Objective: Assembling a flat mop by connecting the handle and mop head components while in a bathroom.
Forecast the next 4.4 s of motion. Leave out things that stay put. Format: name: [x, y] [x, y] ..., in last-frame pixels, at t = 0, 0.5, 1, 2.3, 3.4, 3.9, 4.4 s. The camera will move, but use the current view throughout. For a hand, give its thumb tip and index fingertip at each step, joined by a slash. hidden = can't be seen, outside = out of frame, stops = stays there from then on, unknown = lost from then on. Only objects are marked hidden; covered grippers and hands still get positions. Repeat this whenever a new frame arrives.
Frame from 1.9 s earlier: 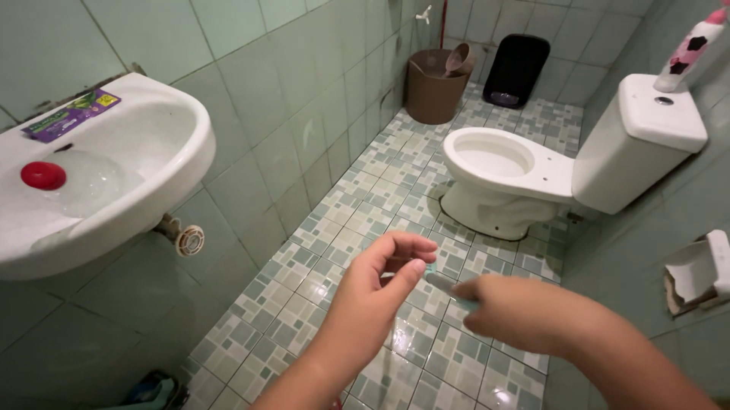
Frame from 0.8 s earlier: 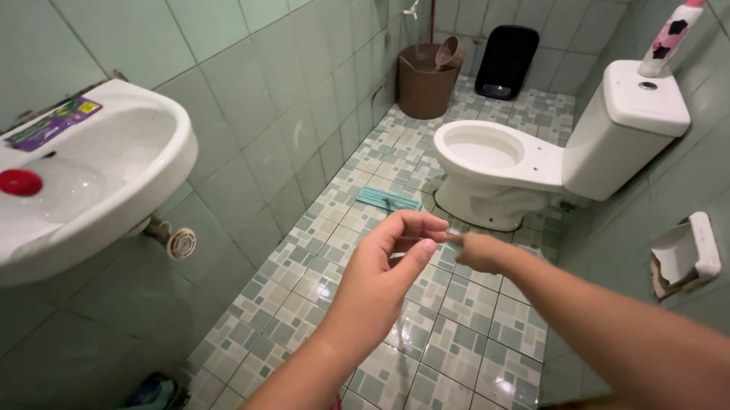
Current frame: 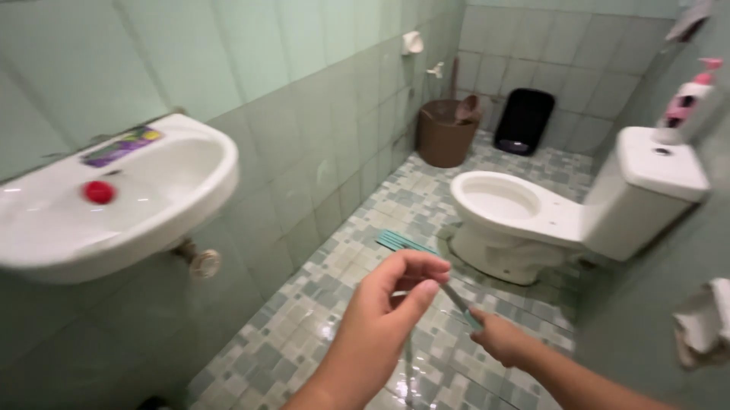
teal flat mop with metal handle: [453, 296] [445, 284] [424, 320] [379, 245] [428, 194] [434, 186] [426, 172]
left hand: [431, 286]/[443, 273] [405, 300]/[417, 288] [379, 279]/[392, 267] [294, 174]/[312, 170] [365, 137]/[376, 136] [392, 112]/[400, 110] [409, 100]/[416, 96]
right hand: [474, 337]/[471, 306] [470, 323]/[457, 306] [485, 348]/[461, 344] [401, 277]/[395, 285] [452, 238]/[440, 233] [464, 216]/[448, 216] [425, 189]/[424, 188]

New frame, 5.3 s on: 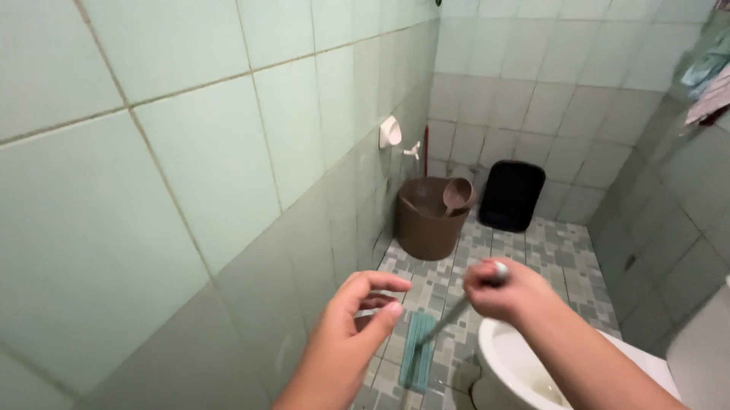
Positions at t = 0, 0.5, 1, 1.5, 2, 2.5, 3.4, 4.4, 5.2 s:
teal flat mop with metal handle: [447, 319] [461, 247] [506, 213] [657, 203] [600, 309] [626, 323] outside outside [645, 284]
left hand: [400, 305]/[409, 289] [421, 218]/[431, 208] [522, 143]/[534, 139] [660, 181]/[688, 185] [649, 231]/[672, 243] [664, 243]/[685, 258] [727, 335]/outside outside [699, 254]/[716, 266]
right hand: [487, 264]/[497, 274] [502, 212]/[497, 220] [542, 180]/[549, 188] outside [656, 325]/[626, 331] [653, 333]/[640, 347] outside outside [689, 299]/[664, 297]

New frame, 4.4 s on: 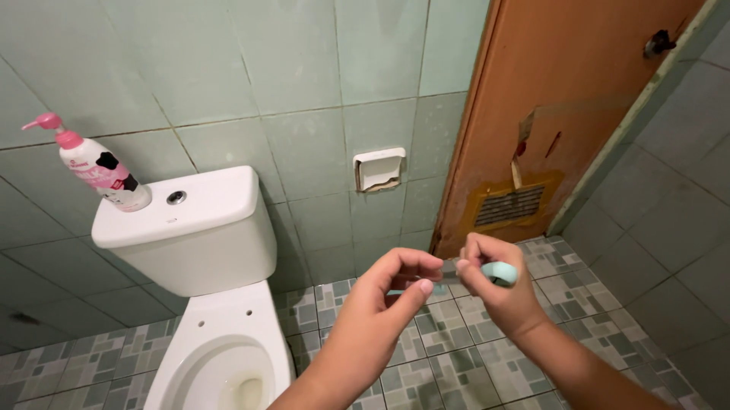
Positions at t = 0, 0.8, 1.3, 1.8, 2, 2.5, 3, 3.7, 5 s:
teal flat mop with metal handle: [449, 271] [366, 376] [321, 376] outside outside [212, 400] outside [421, 364] [588, 319]
left hand: [430, 286]/[439, 271] [319, 318]/[342, 305] outside/[194, 401] outside outside outside outside outside [551, 273]/[566, 265]
right hand: [457, 267]/[480, 278] [399, 336]/[415, 363] [376, 371]/[372, 402] outside [255, 408]/outside [228, 392]/outside outside [412, 400]/[424, 403] [634, 341]/[626, 348]

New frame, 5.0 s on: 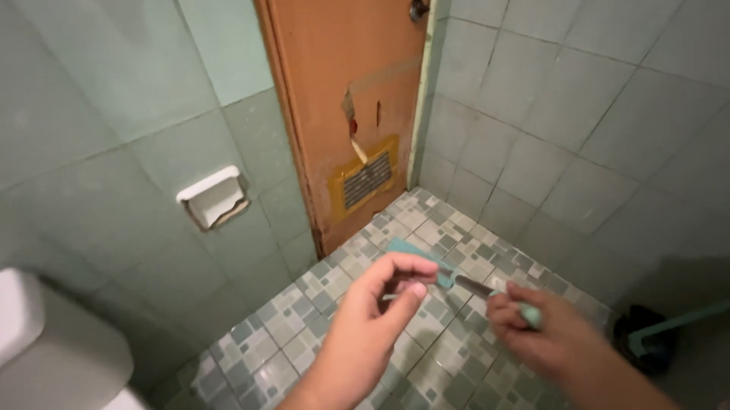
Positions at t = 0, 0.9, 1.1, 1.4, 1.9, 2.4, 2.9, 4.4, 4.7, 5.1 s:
teal flat mop with metal handle: [465, 282] [429, 192] [414, 194] [427, 189] [432, 243] [505, 309] [559, 298] [570, 319] [566, 292] [608, 380]
left hand: [421, 292]/[430, 274] [365, 149]/[376, 140] [362, 147]/[372, 144] [361, 146]/[373, 140] [391, 182]/[404, 178] [497, 252]/[513, 242] [565, 304]/[580, 289] [536, 253]/[552, 247] [571, 284]/[590, 278] [593, 312]/[611, 306]
right hand: [502, 286]/[499, 293] [445, 205]/[447, 208] [443, 202]/[443, 202] [443, 198]/[443, 202] [455, 275]/[453, 279] [544, 343]/[550, 362] [579, 327]/[580, 332] [611, 363]/[616, 374] [584, 356]/[577, 357] outside

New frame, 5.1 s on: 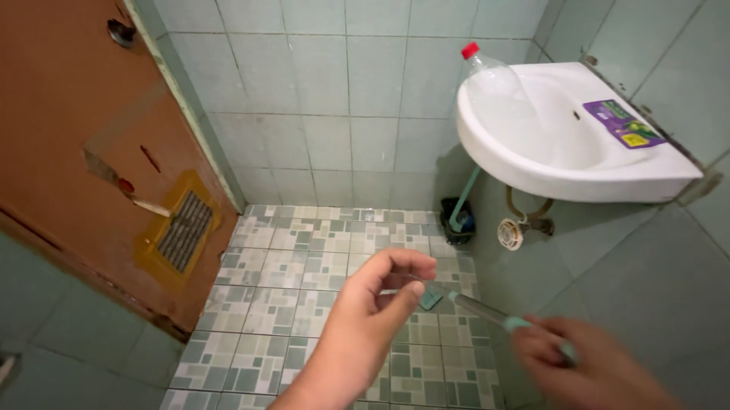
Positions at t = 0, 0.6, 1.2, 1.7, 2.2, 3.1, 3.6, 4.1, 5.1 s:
teal flat mop with metal handle: [465, 302] [480, 281] [447, 271] [451, 266] [437, 263] [411, 298] [400, 271] [389, 278] [373, 288]
left hand: [420, 288]/[430, 271] [456, 312]/[465, 288] [446, 317]/[455, 294] [437, 311]/[445, 286] [439, 313]/[448, 288] [382, 326]/[389, 296] [362, 316]/[369, 290] [345, 291]/[356, 269] [319, 270]/[328, 248]
right hand: [522, 331]/[522, 330] [509, 302]/[510, 314] [468, 300]/[472, 296] [479, 300]/[483, 306] [459, 283]/[463, 288] [457, 339]/[435, 316] [432, 311]/[415, 281] [417, 321]/[399, 286] [411, 347]/[390, 302]

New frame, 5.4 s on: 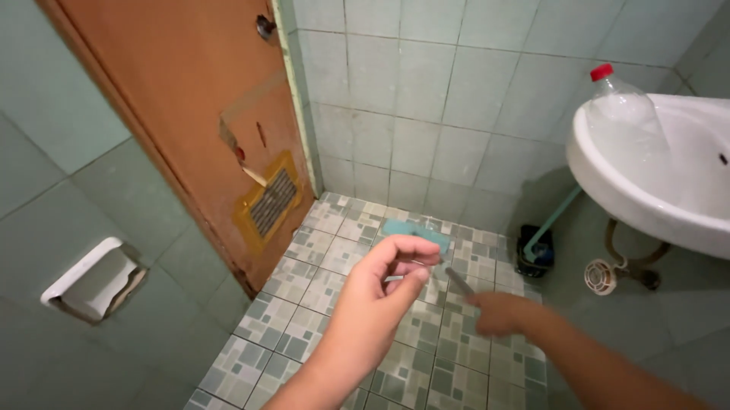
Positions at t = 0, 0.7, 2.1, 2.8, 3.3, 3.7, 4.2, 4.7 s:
teal flat mop with metal handle: [454, 278] [463, 275] [388, 237] [356, 218] [348, 229] [360, 273] [407, 295] [402, 313]
left hand: [423, 276]/[433, 253] [444, 316]/[454, 288] [333, 247]/[342, 229] [289, 229]/[297, 211] [265, 228]/[274, 209] [274, 259]/[283, 241] [382, 408]/[388, 370] outside
right hand: [485, 332]/[467, 302] [514, 321]/[508, 309] [422, 274]/[420, 257] [387, 251]/[387, 242] [377, 264]/[386, 259] [407, 300]/[398, 290] [457, 330]/[450, 319] [449, 359]/[439, 333]

